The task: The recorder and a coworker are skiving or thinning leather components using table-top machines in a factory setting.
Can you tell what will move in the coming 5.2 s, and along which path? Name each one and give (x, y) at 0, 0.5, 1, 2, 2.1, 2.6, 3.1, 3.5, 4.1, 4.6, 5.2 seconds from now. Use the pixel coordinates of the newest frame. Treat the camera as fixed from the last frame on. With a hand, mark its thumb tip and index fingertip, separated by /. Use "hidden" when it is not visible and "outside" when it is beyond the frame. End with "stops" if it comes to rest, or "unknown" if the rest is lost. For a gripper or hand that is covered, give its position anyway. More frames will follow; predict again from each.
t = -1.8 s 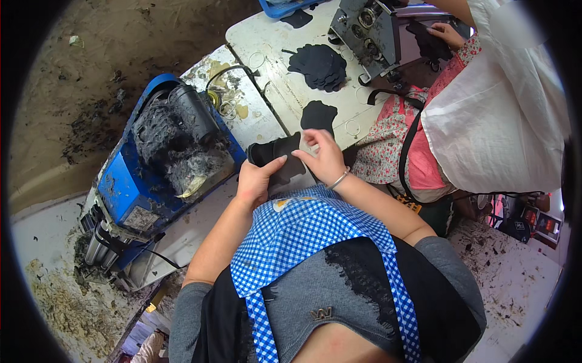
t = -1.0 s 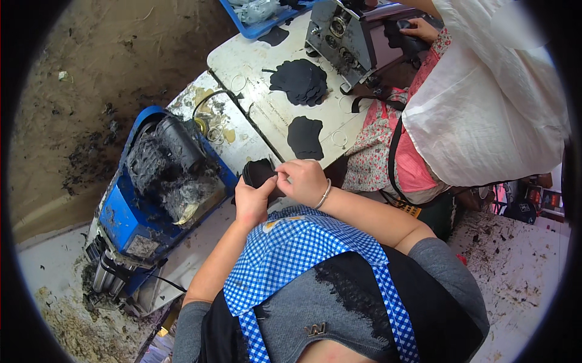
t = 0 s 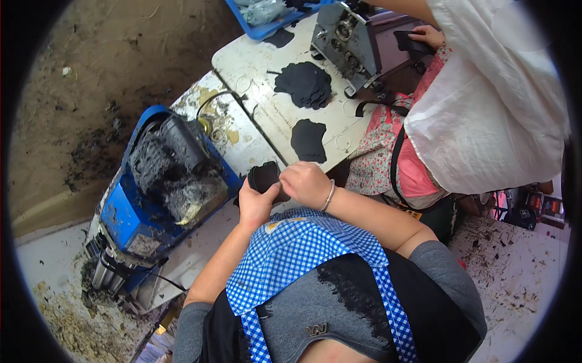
stack of black leather pieces: (265, 177) (268, 169) (264, 169) (263, 161) (256, 167) (253, 171) (261, 170) (264, 173) (257, 172) stops
bunch of black leather pieces: hidden hidden hidden hidden hidden (285, 168) (290, 184) (293, 179) (301, 167) (299, 179) (298, 176)
left hand: (279, 186)/(271, 173) (284, 177)/(280, 164) (280, 176)/(278, 167) (269, 169)/(269, 155) (256, 170)/(258, 160) (265, 176)/(266, 159) (280, 176)/(279, 162) (283, 185)/(280, 164) (273, 177)/(273, 166) (274, 175)/(272, 163) (270, 174)/(266, 160)
right hand: (284, 183)/(287, 180) (291, 172)/(292, 169) (295, 167)/(293, 163) (281, 161)/(283, 160) (281, 157)/(281, 158) (294, 151)/(291, 161) (289, 185)/(287, 176) (286, 173)/(290, 169) (302, 157)/(305, 147) (306, 175)/(295, 169) (303, 176)/(291, 156)

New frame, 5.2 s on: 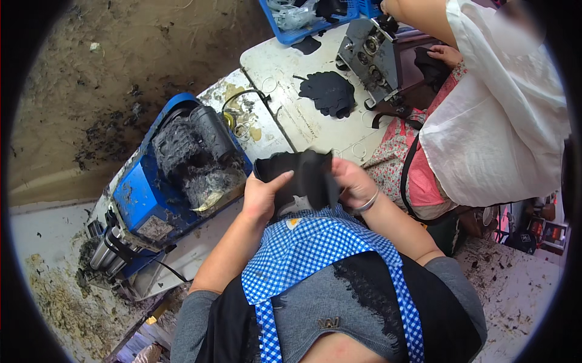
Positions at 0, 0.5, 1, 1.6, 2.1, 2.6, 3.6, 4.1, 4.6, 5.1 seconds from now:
stack of black leather pieces: (275, 169) (281, 165) (276, 161) (275, 164) (274, 157) (274, 161) (277, 173) (291, 181) (288, 177) (281, 177)
bunch of black leather pieces: (317, 178) (317, 169) (319, 176) (300, 180) (316, 165) (311, 171) (325, 147) (335, 137) stops
left hand: (290, 174)/(287, 160) (294, 168)/(292, 154) (290, 164)/(289, 155) (295, 166)/(294, 155) (285, 157)/(287, 150) (289, 164)/(287, 153) (279, 167)/(279, 159) (298, 178)/(295, 172) stops
right hand: (322, 178)/(312, 159) (312, 166)/(304, 158) (324, 180)/(314, 165) (306, 183)/(299, 163) (318, 165)/(312, 155) (315, 173)/(307, 160) (325, 148)/(327, 136) (305, 181)/(305, 172) (305, 181)/(310, 171) (311, 179)/(303, 172)

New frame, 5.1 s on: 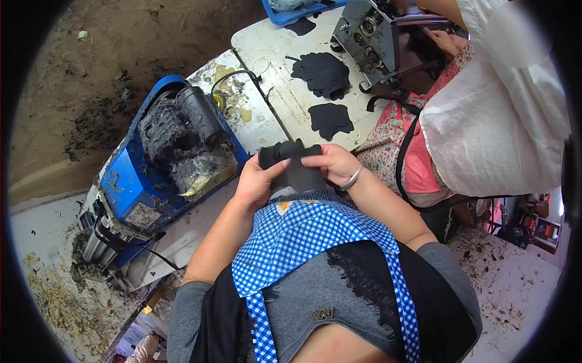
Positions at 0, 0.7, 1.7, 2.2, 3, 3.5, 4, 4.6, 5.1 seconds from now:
stack of black leather pieces: (274, 159) (270, 153) (267, 157) (269, 156) (267, 157) (262, 172) (258, 188) stops
bunch of black leather pieces: (305, 166) (313, 152) (296, 175) (305, 157) (305, 156) (325, 124) stops
left hand: (287, 161)/(286, 151) (283, 154)/(280, 144) (287, 158)/(285, 149) (286, 154)/(286, 149) (280, 154)/(279, 148) (286, 159)/(290, 159) (286, 171)/(288, 171) (284, 171)/(288, 175) (285, 165)/(288, 169)
right hand: (304, 161)/(296, 154) (316, 145)/(316, 132) (301, 173)/(295, 157) (306, 158)/(303, 145) (308, 152)/(302, 144) (299, 163)/(301, 161) (297, 171)/(298, 168) (293, 176)/(293, 172) (293, 166)/(290, 166)

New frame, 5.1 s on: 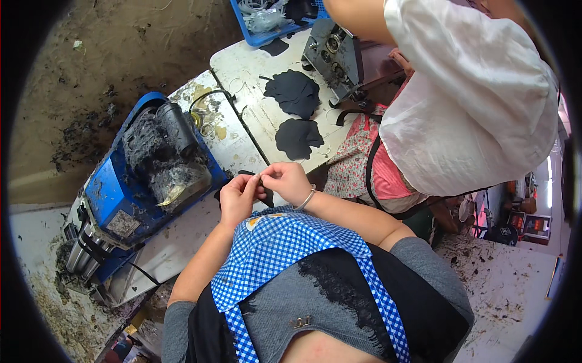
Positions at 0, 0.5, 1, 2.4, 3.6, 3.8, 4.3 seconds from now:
stack of black leather pieces: (238, 182) (238, 182) (238, 182) (223, 192) (247, 172) (242, 168) (230, 170)
black leather piece: (263, 189) (258, 190) (296, 164) (290, 147) (286, 140) stops
left hand: (256, 176)/(260, 180) (256, 174)/(255, 177) (226, 197)/(229, 198) (235, 201)/(223, 192) (256, 182)/(262, 175) (258, 180)/(258, 172) (253, 183)/(252, 175)
right hand: (264, 177)/(262, 177) (261, 177)/(262, 176) (303, 158)/(303, 156) (294, 148)/(301, 128) (260, 173)/(261, 167) (264, 171)/(271, 176) (268, 170)/(265, 170)

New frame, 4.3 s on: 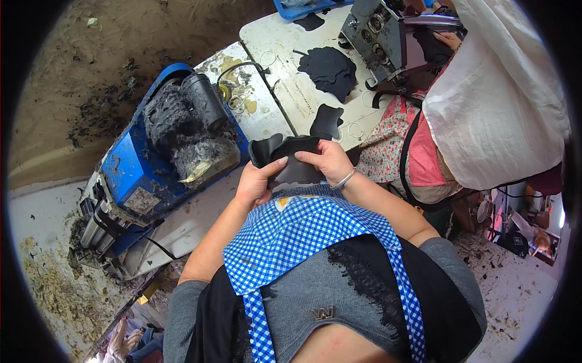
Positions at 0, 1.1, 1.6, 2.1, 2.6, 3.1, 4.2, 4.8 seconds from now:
stack of black leather pieces: (265, 152) (265, 151) (266, 152) (266, 150) (254, 148) (251, 165) (257, 157) (268, 146)
bunch of black leather pieces: (298, 159) (302, 160) (304, 157) (307, 155) (300, 134) (323, 107) (322, 112) (322, 112)
left hand: (283, 163)/(282, 155) (284, 156)/(283, 147) (285, 158)/(282, 149) (284, 155)/(283, 147) (277, 155)/(269, 145) (266, 170)/(271, 171) (272, 165)/(272, 161) (283, 157)/(285, 151)
right hand: (299, 151)/(296, 150) (298, 157)/(294, 151) (303, 158)/(299, 151) (304, 152)/(297, 147) (300, 132)/(297, 127) (319, 112)/(334, 102) (300, 115)/(307, 113) (299, 148)/(305, 150)

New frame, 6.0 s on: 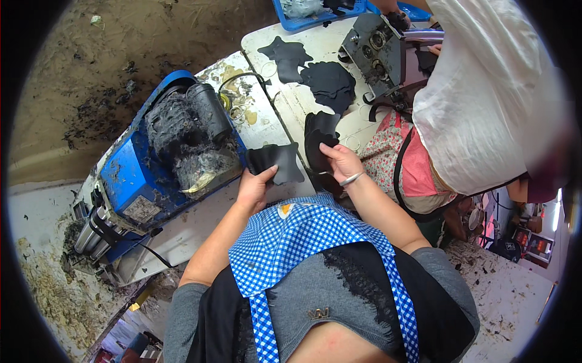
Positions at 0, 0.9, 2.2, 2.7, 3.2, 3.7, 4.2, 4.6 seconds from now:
bunch of black leather pieces: (320, 151) (313, 139) (322, 129) stops
bunch of black leather pieces: hidden hidden (303, 161) (295, 169) (305, 170) (299, 172) (298, 172) (303, 168)
left hand: (276, 166)/(272, 157) (277, 165)/(277, 160) (284, 166)/(284, 161) (287, 175)/(286, 163) (289, 174)/(286, 167) (288, 171)/(284, 161) (281, 166)/(283, 163) (275, 162)/(270, 155)
right hand: (321, 144)/(326, 149) (312, 138)/(317, 130) (300, 161)/(297, 157) (293, 171)/(293, 162) (306, 162)/(305, 155) (299, 167)/(290, 165) (300, 165)/(296, 155) (309, 164)/(296, 157)

